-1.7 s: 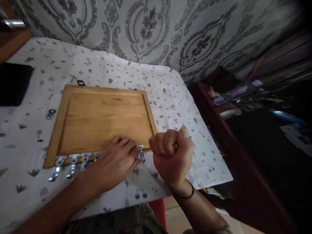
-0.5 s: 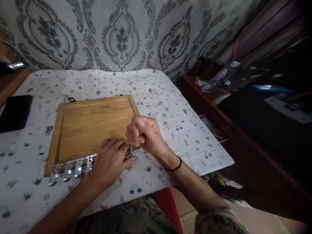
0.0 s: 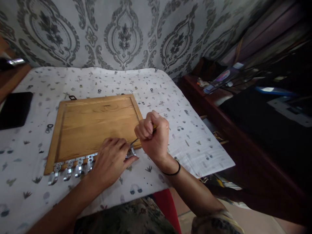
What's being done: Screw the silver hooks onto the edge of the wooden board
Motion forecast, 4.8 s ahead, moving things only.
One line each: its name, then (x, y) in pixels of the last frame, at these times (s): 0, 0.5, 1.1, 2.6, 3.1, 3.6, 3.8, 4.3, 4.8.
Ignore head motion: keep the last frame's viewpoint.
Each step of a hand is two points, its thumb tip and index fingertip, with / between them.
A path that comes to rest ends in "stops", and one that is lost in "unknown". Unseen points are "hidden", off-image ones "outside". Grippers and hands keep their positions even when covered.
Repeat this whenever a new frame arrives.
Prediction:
yellow and black screwdriver: (142, 136) (141, 136) (136, 136) (135, 135) (133, 135) (140, 132) (142, 138) (140, 135) (139, 133)
right hand: (151, 106)/(152, 132) (147, 107)/(150, 133) (134, 112)/(141, 137) (130, 113)/(127, 138) (115, 125)/(132, 137) (143, 108)/(132, 135) (138, 118)/(124, 136) (122, 108)/(137, 130) (130, 108)/(127, 132)

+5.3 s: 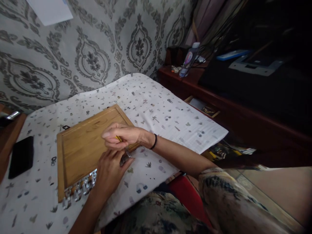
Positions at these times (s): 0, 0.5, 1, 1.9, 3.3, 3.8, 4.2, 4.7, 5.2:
right hand: (95, 132)/(116, 140) (111, 122)/(120, 142) (102, 139)/(118, 144) (101, 142)/(106, 150) (95, 128)/(116, 137) (106, 123)/(116, 142) (101, 137)/(106, 146) (100, 121)/(119, 138) (101, 134)/(100, 148)

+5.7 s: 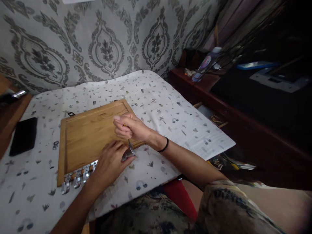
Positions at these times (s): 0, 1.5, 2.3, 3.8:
right hand: (110, 115)/(129, 130) (118, 119)/(120, 136) (123, 117)/(130, 139) (123, 114)/(122, 133)

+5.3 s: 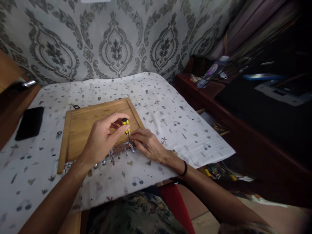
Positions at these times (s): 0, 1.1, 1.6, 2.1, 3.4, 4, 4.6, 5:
yellow and black screwdriver: (127, 129) (131, 130) (132, 129) (132, 129) (135, 129) (134, 131) stops
left hand: (128, 125)/(131, 120) (133, 126)/(136, 123) (133, 125)/(137, 123) (135, 126)/(139, 122) (153, 110)/(147, 122) (151, 110)/(143, 120) (150, 110)/(141, 121) (142, 104)/(137, 117)
right hand: (135, 140)/(129, 141) (134, 145)/(130, 143) (134, 146)/(130, 145) (130, 155)/(130, 146) (129, 152)/(131, 144) stops

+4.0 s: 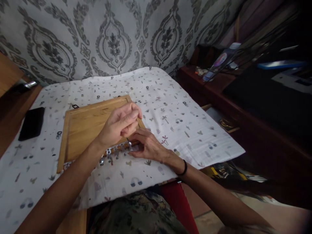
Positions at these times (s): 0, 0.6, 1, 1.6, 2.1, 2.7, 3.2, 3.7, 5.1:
left hand: (142, 108)/(138, 119) (143, 108)/(136, 121) (136, 102)/(132, 116) (131, 101)/(129, 114) (146, 110)/(142, 118) (140, 103)/(139, 121) (145, 110)/(139, 125) (136, 106)/(139, 122) (139, 102)/(139, 125)

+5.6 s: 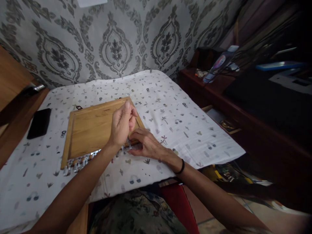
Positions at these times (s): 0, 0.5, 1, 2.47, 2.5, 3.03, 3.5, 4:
yellow and black screwdriver: (127, 131) (125, 132) (126, 132) (123, 127) (124, 127) (130, 128) (135, 127) (136, 128)
left hand: (129, 100)/(135, 117) (130, 102)/(133, 118) (138, 108)/(134, 122) (121, 98)/(124, 118) (122, 98)/(124, 118) (131, 101)/(130, 119) (142, 106)/(139, 118) (144, 109)/(142, 125)

